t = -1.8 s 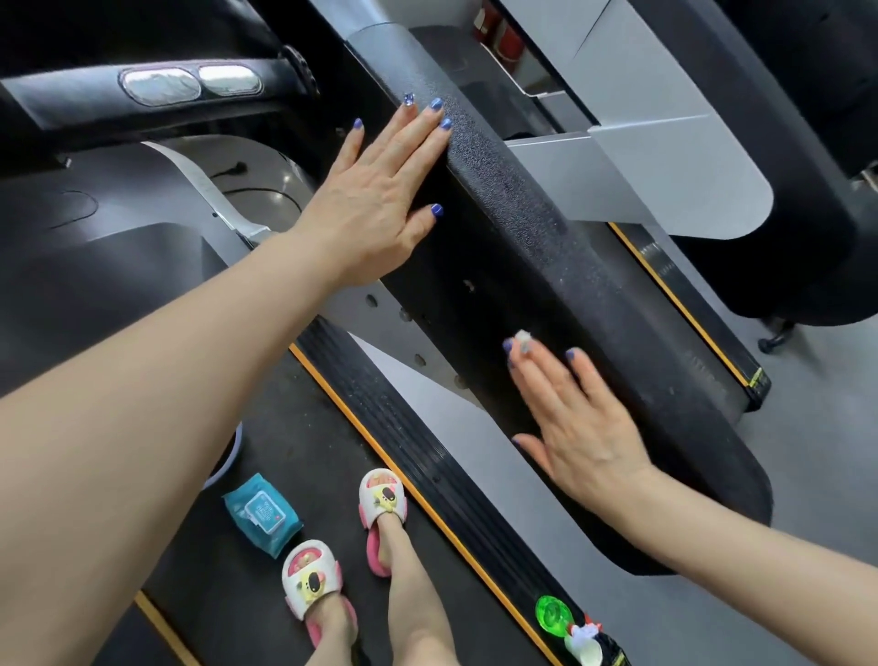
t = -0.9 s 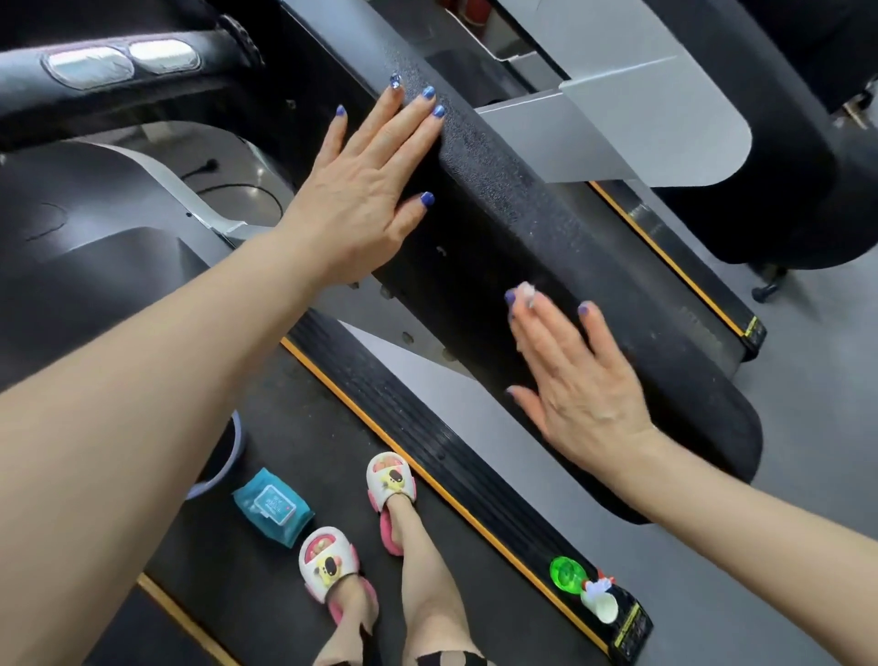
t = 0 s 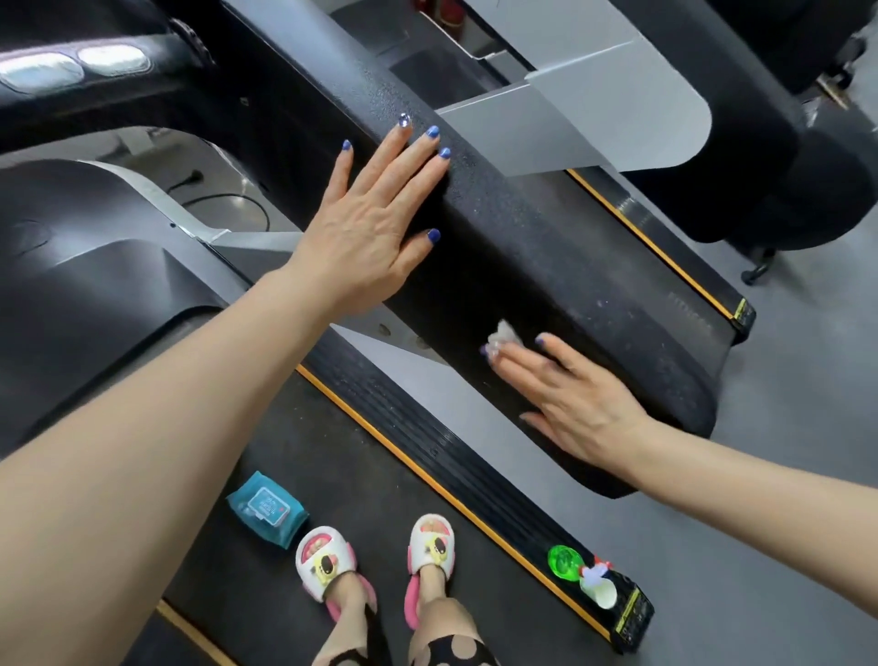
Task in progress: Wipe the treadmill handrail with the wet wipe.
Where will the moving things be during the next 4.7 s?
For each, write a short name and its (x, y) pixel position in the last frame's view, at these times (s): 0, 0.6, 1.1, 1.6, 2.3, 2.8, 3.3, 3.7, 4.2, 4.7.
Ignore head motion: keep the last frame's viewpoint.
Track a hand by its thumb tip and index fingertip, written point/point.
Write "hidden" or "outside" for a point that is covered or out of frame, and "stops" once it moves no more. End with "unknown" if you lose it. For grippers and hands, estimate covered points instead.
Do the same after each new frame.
white wet wipe: (502, 338) (501, 390) (534, 395) (655, 304) (663, 339) (635, 322) (685, 365) (661, 336) (610, 356) (610, 361)
left hand: (433, 229)/(439, 150) (486, 271)/(482, 195) (492, 270)/(477, 195) (493, 267)/(479, 193) (483, 268)/(478, 193) (494, 265)/(477, 194) (530, 278)/(503, 209) (571, 300)/(559, 240) stops
right hand: (521, 401)/(490, 347) (518, 448)/(490, 396) (552, 461)/(539, 400) (638, 388)/(634, 297) (641, 437)/(625, 355) (628, 412)/(598, 342) (694, 417)/(661, 349) (615, 416)/(639, 344) (597, 443)/(598, 385) (597, 462)/(598, 394)

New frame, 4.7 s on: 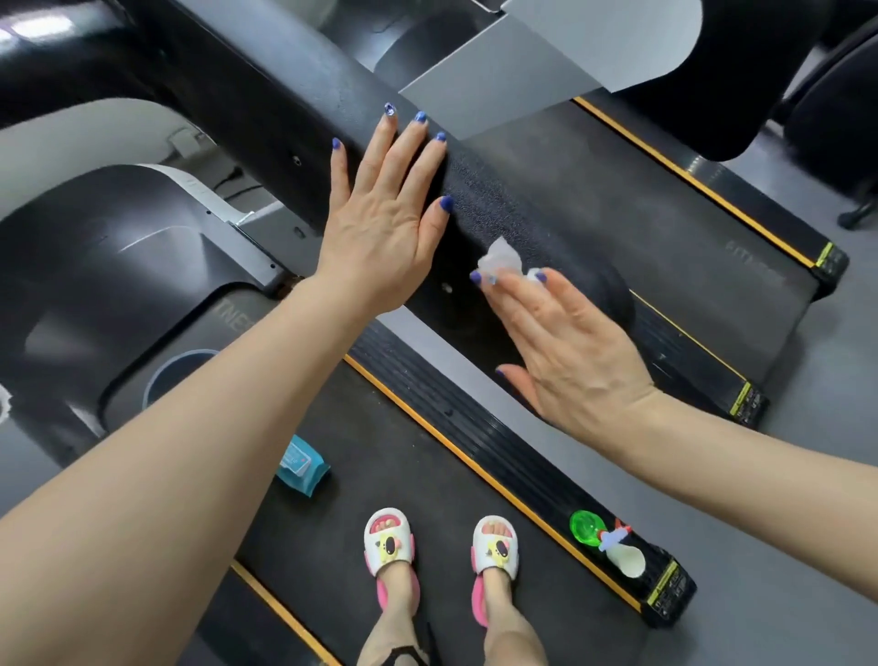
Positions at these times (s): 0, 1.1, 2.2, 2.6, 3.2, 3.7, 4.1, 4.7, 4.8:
white wet wipe: (502, 261) (531, 302) hidden hidden (542, 299) (561, 302) (611, 344) (622, 308) (588, 350)
left hand: (441, 196)/(434, 140) (441, 195)/(425, 132) (446, 198)/(430, 139) (444, 198)/(429, 134) (488, 336)/(463, 303) (640, 379)/(595, 383) (634, 396)/(591, 403) (603, 424)/(591, 414) (606, 427)/(582, 413)
right hand: (499, 371)/(488, 296) (573, 376)/(531, 326) unknown

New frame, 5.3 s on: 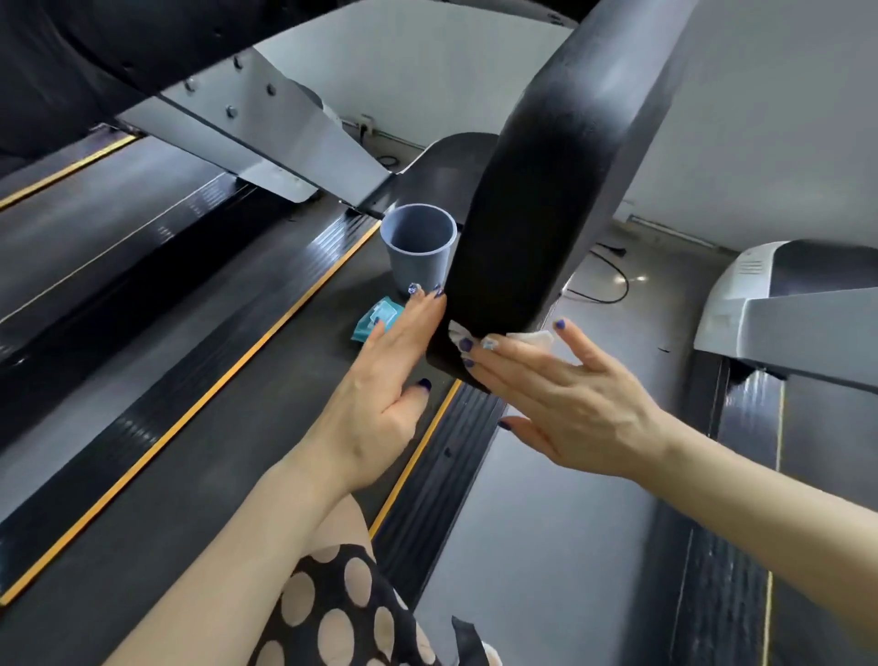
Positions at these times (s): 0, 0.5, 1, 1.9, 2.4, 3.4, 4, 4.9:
white wet wipe: (497, 339) (524, 322) (560, 291) (674, 131) (691, 49) (620, 193) (606, 233) outside
left hand: (420, 383)/(439, 293) (511, 195)/(506, 111) (540, 163)/(534, 79) (552, 168)/(556, 76) (553, 171)/(547, 81) (613, 126)/(609, 54) (615, 132)/(626, 59) (626, 143)/(629, 65)
right hand: (511, 391)/(477, 337) (471, 392)/(525, 329) (509, 359)/(551, 299) (640, 183)/(642, 158) (648, 130)/(646, 95) (600, 255)/(599, 213) (581, 288)/(602, 238) (685, 68)/(672, 18)

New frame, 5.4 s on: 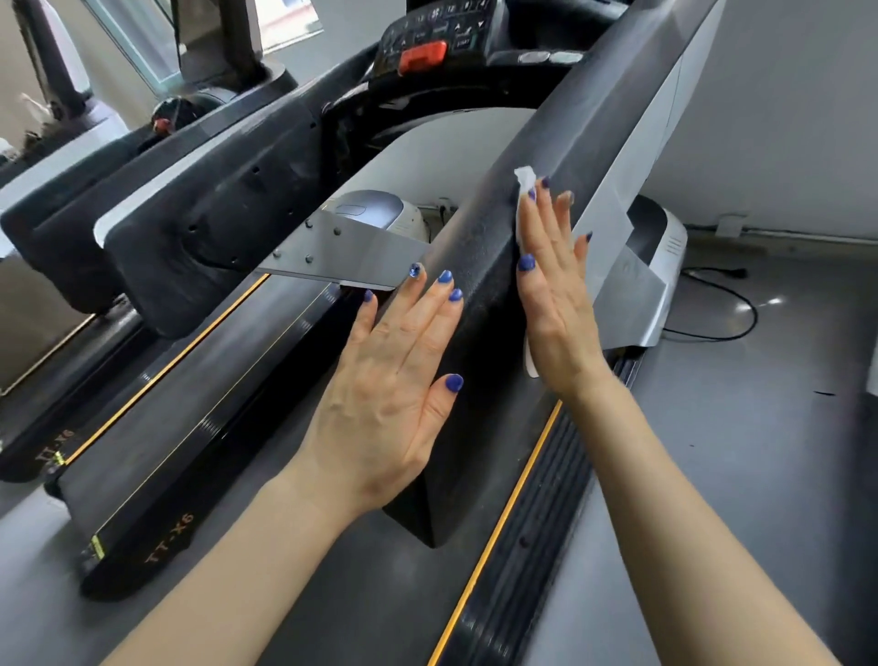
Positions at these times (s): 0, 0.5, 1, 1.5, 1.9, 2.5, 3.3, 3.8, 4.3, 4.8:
white wet wipe: (525, 181) (550, 307) (571, 330) (542, 160) (569, 238) (584, 295) (575, 138) (579, 255) (600, 238) (586, 168)
left hand: (446, 364)/(447, 294) (498, 322)/(494, 253) (499, 315)/(491, 254) (503, 292)/(485, 228) (509, 273)/(502, 213) (527, 252)/(520, 192) (524, 247)/(520, 190) (554, 238)/(551, 176) (553, 227)/(550, 164) (551, 227)/(550, 164)
right hand: (524, 249)/(536, 199) (511, 370)/(542, 321) (540, 365)/(564, 337) (541, 226)/(547, 179) (544, 307)/(555, 260) (558, 339)/(572, 304) (577, 197)/(571, 163) (551, 314)/(571, 266) (575, 281)/(583, 251) (590, 233)/(577, 195)

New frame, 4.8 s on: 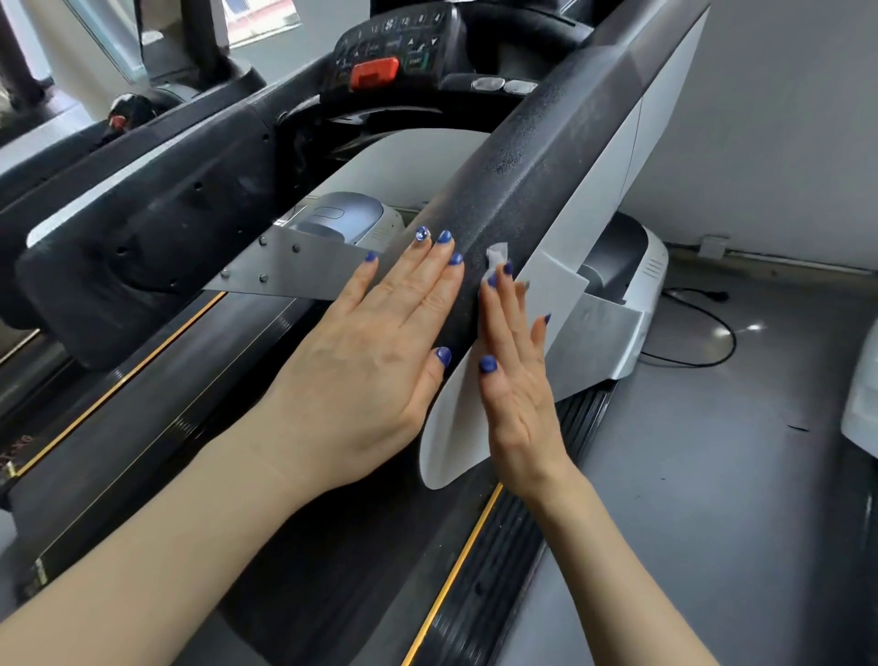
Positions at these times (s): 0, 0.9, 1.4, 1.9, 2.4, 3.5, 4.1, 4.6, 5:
white wet wipe: (497, 258) (537, 323) (585, 282) (553, 290) (530, 270) (583, 262) (591, 144) (579, 230) (585, 232)
left hand: (441, 340)/(450, 254) (445, 348)/(457, 258) (484, 285)/(486, 206) (479, 281)/(468, 200) (476, 282)/(465, 197) (510, 240)/(505, 169) (511, 249)/(503, 172) (525, 228)/(515, 159) (540, 210)/(524, 145)
right hand: (492, 346)/(493, 282) (509, 368)/(534, 327) (566, 301)/(581, 290) (527, 341)/(542, 302) (507, 345)/(520, 282) (558, 292)/(577, 269) (572, 193)/(584, 165) (554, 276)/(572, 240) (562, 276)/(571, 245)

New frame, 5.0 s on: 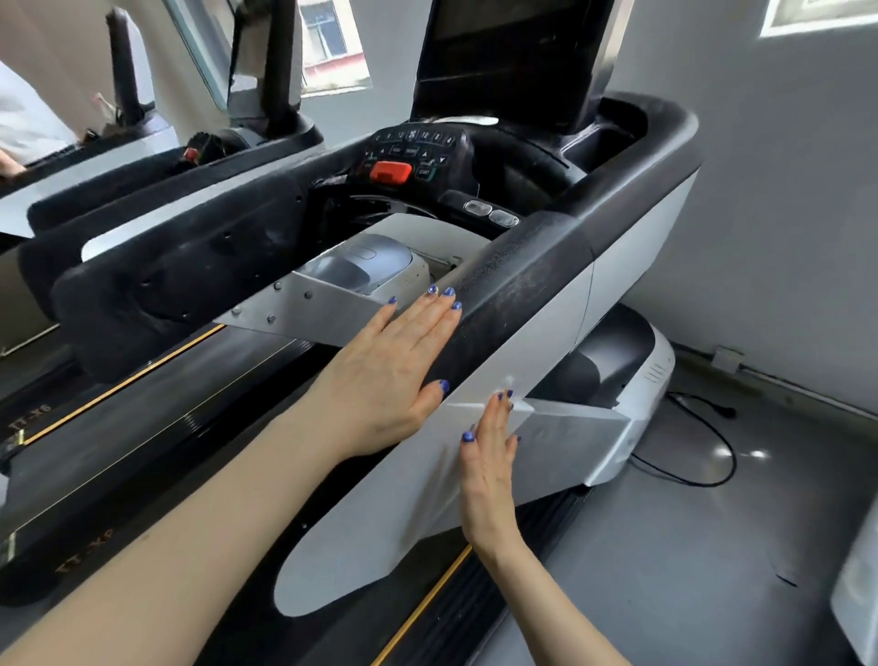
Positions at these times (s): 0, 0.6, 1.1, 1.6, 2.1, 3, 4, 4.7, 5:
white wet wipe: (506, 384) (505, 287) (528, 257) (506, 359) (502, 358) (523, 353) (568, 261) (567, 282) (554, 348)
left hand: (441, 376)/(450, 307) (429, 380)/(450, 310) (430, 373)/(459, 296) (465, 322)/(485, 267) (470, 328)/(485, 272) (473, 331)/(485, 273) (492, 321)/(502, 263) (510, 305)/(519, 253) (509, 306)/(519, 253)
right hand: (468, 427)/(500, 388) (484, 335)/(510, 298) (517, 306)/(536, 268) (469, 410)/(499, 361) (456, 412)/(492, 366) (480, 393)/(516, 355) (541, 309)/(565, 277) (533, 323)/(555, 297) (522, 368)/(545, 354)

